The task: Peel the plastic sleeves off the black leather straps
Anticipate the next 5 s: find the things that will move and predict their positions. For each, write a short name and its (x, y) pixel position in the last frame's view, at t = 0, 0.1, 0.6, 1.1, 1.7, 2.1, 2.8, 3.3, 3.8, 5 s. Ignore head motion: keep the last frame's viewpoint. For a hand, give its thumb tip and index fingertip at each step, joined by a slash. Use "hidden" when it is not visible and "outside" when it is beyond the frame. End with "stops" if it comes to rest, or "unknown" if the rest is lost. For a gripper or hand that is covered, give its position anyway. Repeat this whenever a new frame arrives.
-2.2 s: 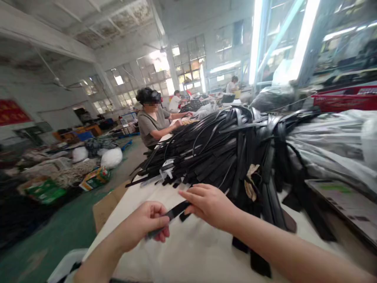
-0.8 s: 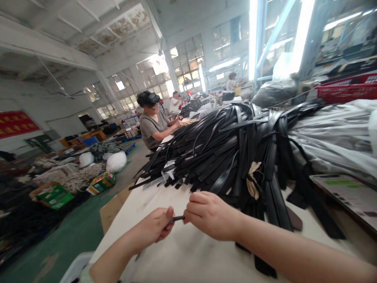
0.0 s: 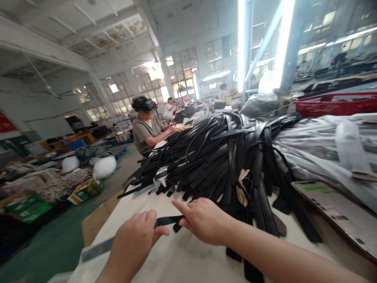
black leather strap: (168, 220) (168, 216) (168, 220) (175, 221) (148, 236) (163, 212) (166, 213) (151, 208) (127, 218) outside
clear plastic sleeve: (97, 251) (99, 249) (106, 241) (104, 260) (117, 244) (148, 220) (128, 223) (136, 209) (108, 221) outside
left hand: (167, 225)/(153, 228) (166, 223)/(153, 226) (171, 223)/(161, 200) (174, 223)/(169, 231) (184, 218)/(176, 228) (136, 238)/(127, 243) (179, 209)/(180, 210) (183, 207)/(181, 210) (182, 202)/(177, 206) (25, 232)/(19, 253)
right hand: (179, 224)/(175, 207) (182, 215)/(181, 214) (185, 216)/(186, 219) (182, 217)/(184, 224) (182, 231)/(182, 236) (190, 198)/(189, 203) (186, 205)/(187, 207) (189, 203)/(194, 203) (195, 195)/(200, 198) (189, 204)/(186, 198)

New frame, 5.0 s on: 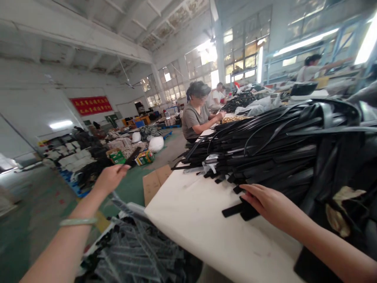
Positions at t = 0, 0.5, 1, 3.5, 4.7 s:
right hand: (244, 194)/(239, 187) (246, 192)/(242, 188) (239, 211)/(235, 206) (248, 177)/(238, 183) (238, 180)/(245, 189)

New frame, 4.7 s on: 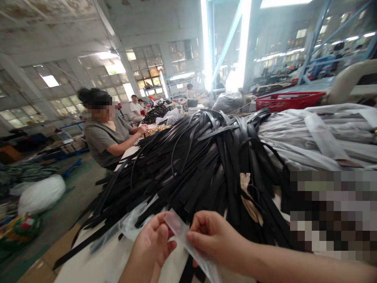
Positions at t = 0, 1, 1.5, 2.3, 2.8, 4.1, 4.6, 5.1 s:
black leather strap: hidden (208, 185) (210, 236) (206, 255) (204, 237) (199, 224) (197, 223) (222, 240)
clear plastic sleeve: (190, 242) (170, 270) (179, 264) (189, 278) (178, 272) (166, 274) outside hidden
left hand: (168, 221)/(171, 219) (170, 227)/(156, 235) (179, 235)/(162, 245) (194, 244)/(190, 253) (182, 238)/(178, 247) (178, 236)/(183, 243) (173, 236)/(177, 245) unknown
right hand: (181, 238)/(192, 237) (212, 191)/(206, 191) outside (199, 248)/(197, 252) (196, 249)/(193, 235) (198, 246)/(209, 234) (197, 229)/(207, 227) outside

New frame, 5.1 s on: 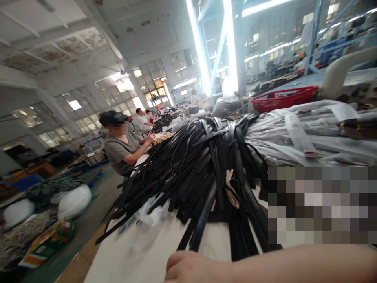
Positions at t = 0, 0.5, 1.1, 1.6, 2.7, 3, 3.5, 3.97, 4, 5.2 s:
black leather strap: (203, 216) (191, 122) (204, 177) (208, 177) (215, 185) (214, 181) (216, 196) (213, 202) (213, 202) (209, 218)
clear plastic sleeve: hidden hidden (174, 238) (185, 227) (146, 246) (140, 240) (129, 254) (128, 251) (128, 252) (131, 252)
right hand: outside (136, 149)/(146, 157) (186, 208)/(183, 206) (189, 217)/(192, 220) (193, 213)/(200, 211) (197, 200)/(200, 203) (195, 207)/(197, 211) (198, 210)/(202, 215) (197, 210)/(201, 215) (201, 224)/(204, 229)

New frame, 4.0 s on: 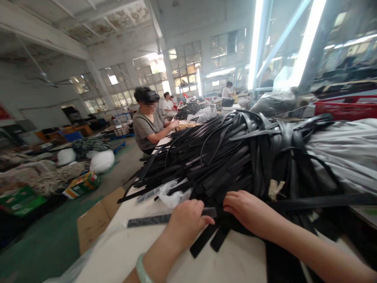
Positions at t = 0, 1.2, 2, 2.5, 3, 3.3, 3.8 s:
black leather strap: (247, 208) (238, 223) (227, 214) (209, 197) (205, 206) (192, 213) (162, 212)
clear plastic sleeve: (146, 222) (148, 222) (151, 211) (130, 222) (148, 215) (155, 213) (139, 216)
left hand: (214, 223)/(203, 214) (232, 241)/(212, 227) (218, 228)/(204, 225) (198, 205)/(189, 209) (201, 210)/(196, 217) (203, 214)/(200, 221) (204, 213)/(200, 220)
right hand: (224, 208)/(227, 215) (225, 224)/(229, 232) (222, 215)/(227, 222) (236, 196)/(236, 202) (231, 202)/(238, 207) (223, 218)/(230, 220) (223, 212)/(226, 216)

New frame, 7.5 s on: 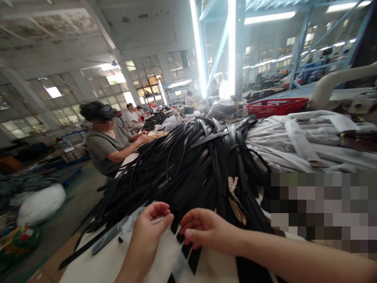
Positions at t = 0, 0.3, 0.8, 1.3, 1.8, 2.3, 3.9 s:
clear plastic sleeve: (168, 248) (192, 255) (187, 247) (178, 258) (178, 263) (170, 274) (171, 258)
black leather strap: hidden hidden hidden (198, 192) (195, 202) (193, 208) (195, 208)
left hand: (174, 214)/(167, 208) (186, 221)/(179, 208) (183, 215)/(179, 226) (180, 219)/(174, 230) (177, 218)/(175, 229) (177, 217)/(180, 223) (176, 222)/(181, 224)
right hand: (184, 236)/(181, 231) (182, 248)/(190, 250) (189, 233)/(186, 231) (201, 195)/(199, 197) (198, 203)/(198, 208) (199, 203)/(201, 209) (195, 221)/(202, 223)

